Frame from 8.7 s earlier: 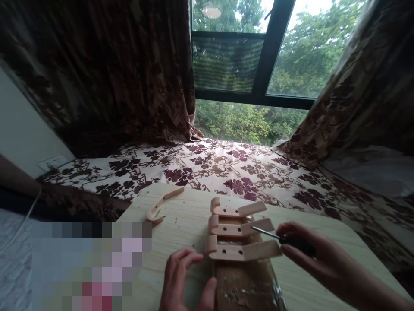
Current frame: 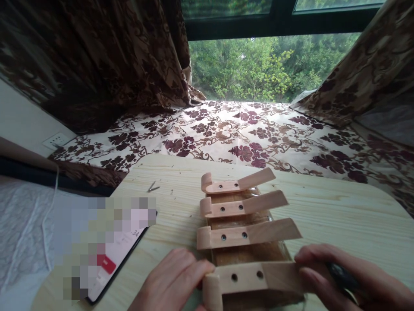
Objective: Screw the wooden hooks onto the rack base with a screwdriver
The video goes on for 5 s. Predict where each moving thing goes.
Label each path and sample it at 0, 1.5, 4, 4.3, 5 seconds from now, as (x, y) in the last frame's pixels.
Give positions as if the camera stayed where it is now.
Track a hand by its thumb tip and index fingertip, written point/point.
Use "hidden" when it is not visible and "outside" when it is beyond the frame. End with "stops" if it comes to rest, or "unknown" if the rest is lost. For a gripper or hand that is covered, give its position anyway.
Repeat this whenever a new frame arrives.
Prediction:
black-handled screwdriver: hidden hidden hidden (325, 270) (310, 265)
wooden hook: hidden (251, 279) hidden (242, 281) (241, 276)

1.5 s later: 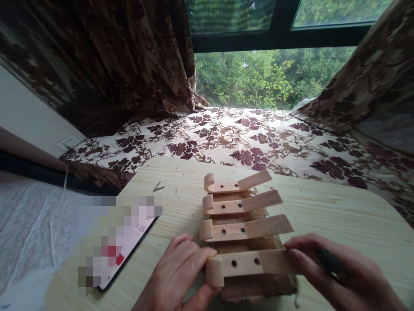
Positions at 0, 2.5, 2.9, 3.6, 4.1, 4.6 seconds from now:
black-handled screwdriver: hidden hidden (314, 259) (302, 257) (291, 249) (295, 253)
wooden hook: (247, 263) hidden (239, 267) stops

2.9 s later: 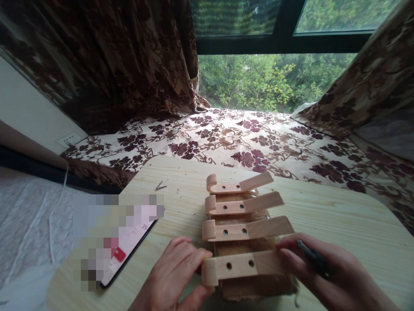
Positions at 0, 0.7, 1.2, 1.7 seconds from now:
black-handled screwdriver: (314, 258) (303, 256) (292, 248) (296, 253)
right hand: (286, 254)/(280, 261) (278, 259)/(273, 264) (277, 255)/(273, 260) (276, 256)/(272, 261)

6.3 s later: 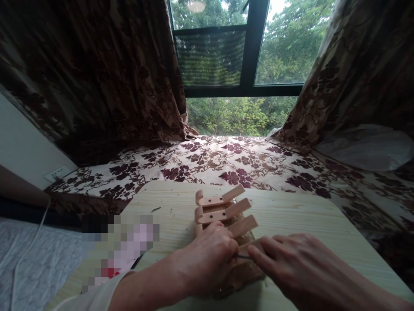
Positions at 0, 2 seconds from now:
black-handled screwdriver: (251, 257) (240, 244)
left hand: (235, 256)/(229, 268) (242, 256)/(241, 258)
right hand: (279, 263)/(263, 268) (254, 248)/(250, 254)

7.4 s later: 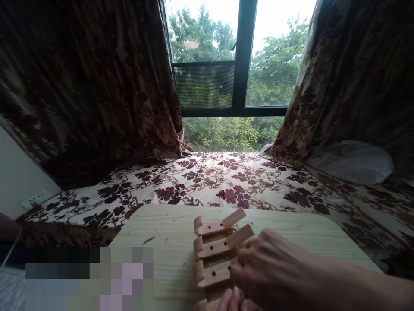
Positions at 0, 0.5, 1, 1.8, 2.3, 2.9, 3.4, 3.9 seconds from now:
right hand: (248, 286)/(255, 292) (264, 298)/(267, 306) (260, 303)/outside outside (253, 283)/(260, 302) (248, 303)/outside (255, 291)/(257, 304) (258, 298)/outside

